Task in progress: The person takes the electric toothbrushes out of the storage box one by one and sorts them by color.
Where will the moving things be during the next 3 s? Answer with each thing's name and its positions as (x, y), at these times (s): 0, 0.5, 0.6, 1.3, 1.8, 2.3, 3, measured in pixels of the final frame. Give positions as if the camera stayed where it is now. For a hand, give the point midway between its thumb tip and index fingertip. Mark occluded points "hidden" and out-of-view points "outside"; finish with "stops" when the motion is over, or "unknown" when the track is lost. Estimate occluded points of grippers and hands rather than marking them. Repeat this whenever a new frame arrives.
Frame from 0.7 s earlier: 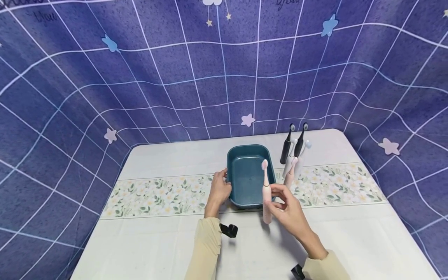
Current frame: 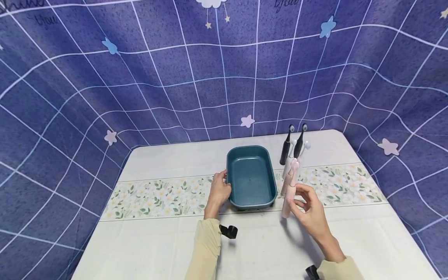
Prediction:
pink electric toothbrush: (290, 193) (302, 186) (303, 183) (301, 177) stops
right hand: (287, 194) (299, 185) (300, 183) (298, 177) stops

